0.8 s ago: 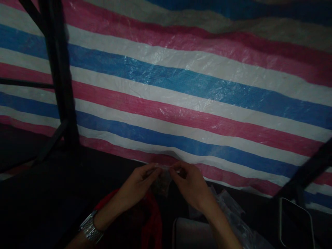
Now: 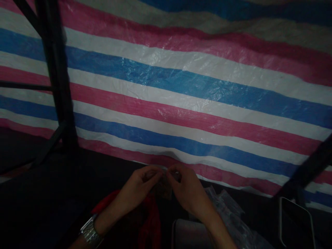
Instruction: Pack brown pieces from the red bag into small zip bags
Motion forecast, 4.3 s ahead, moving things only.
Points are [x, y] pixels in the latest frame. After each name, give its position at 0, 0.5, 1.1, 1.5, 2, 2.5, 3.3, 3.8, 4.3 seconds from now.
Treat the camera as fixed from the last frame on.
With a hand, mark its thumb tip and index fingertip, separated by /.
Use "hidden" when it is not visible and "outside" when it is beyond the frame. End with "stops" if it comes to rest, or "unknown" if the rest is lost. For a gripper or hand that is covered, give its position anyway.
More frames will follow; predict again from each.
small filled zip bag: [164, 185] [168, 181] [172, 186] stops
small clear zip bag: hidden hidden [193, 198] [172, 189] [163, 180] [146, 161] [144, 159] [139, 159] [138, 157]
left hand: [166, 173]/[166, 178] [164, 174]/[167, 170] [158, 169]/[161, 169] [169, 202]/[178, 177] [163, 182]/[167, 163] [153, 164]/[155, 153] [148, 161]/[148, 149] [143, 159]/[142, 146] [145, 158]/[141, 146]
right hand: [167, 173]/[163, 177] [172, 171]/[166, 172] [196, 199]/[190, 191] [172, 179]/[170, 175] [167, 175]/[165, 181] [155, 180]/[153, 185] [145, 212]/[134, 213] outside/[91, 239] [126, 247]/[116, 231]

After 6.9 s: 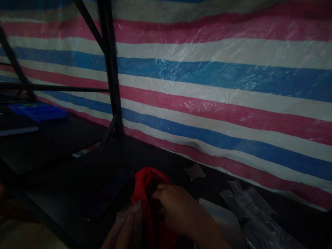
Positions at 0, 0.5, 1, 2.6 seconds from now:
right hand: [165, 211]/[153, 211] [162, 208]/[151, 204] [166, 207]/[151, 203] [162, 197]/[149, 193]

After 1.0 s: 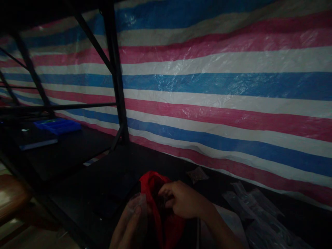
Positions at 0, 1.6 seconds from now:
right hand: [170, 208]/[156, 204] [166, 199]/[154, 195]

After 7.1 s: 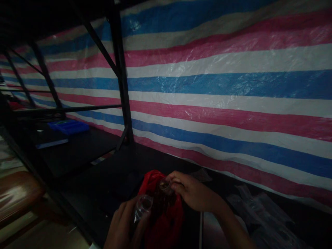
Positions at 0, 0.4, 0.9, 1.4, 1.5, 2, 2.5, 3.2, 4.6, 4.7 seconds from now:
small clear zip bag: [143, 208] [155, 193] [153, 192] [141, 188] [144, 182] [184, 164] [163, 168] [172, 189] [209, 226] [209, 226]
small clear plastic scoop cup: [166, 186] [166, 181] [165, 180] [167, 195] [168, 198] hidden hidden hidden [170, 195] [170, 195]
left hand: [147, 206]/[147, 195] [158, 194]/[160, 184] [158, 194]/[159, 182] [145, 184]/[151, 175] [149, 181]/[154, 170] [181, 170]/[178, 145] [170, 184]/[166, 169] [162, 199]/[163, 178] unknown
right hand: [171, 185]/[163, 185] [170, 181]/[160, 179] [169, 180]/[157, 177] [166, 190]/[159, 178] [163, 188]/[157, 176] [188, 160]/[186, 160] [166, 166]/[173, 156] [177, 188]/[181, 181] [258, 247]/[254, 242] [244, 231]/[244, 225]

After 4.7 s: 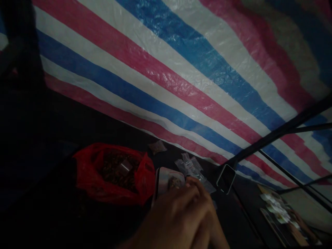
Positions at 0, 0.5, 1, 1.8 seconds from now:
small clear zip bag: [175, 184] [176, 188] [162, 171] [127, 166]
left hand: [198, 224]/[210, 223] [119, 131]/[123, 136] unknown
right hand: [187, 184]/[185, 180] [175, 181]/[182, 174] [166, 172]/[176, 158] [143, 174]/[133, 157]

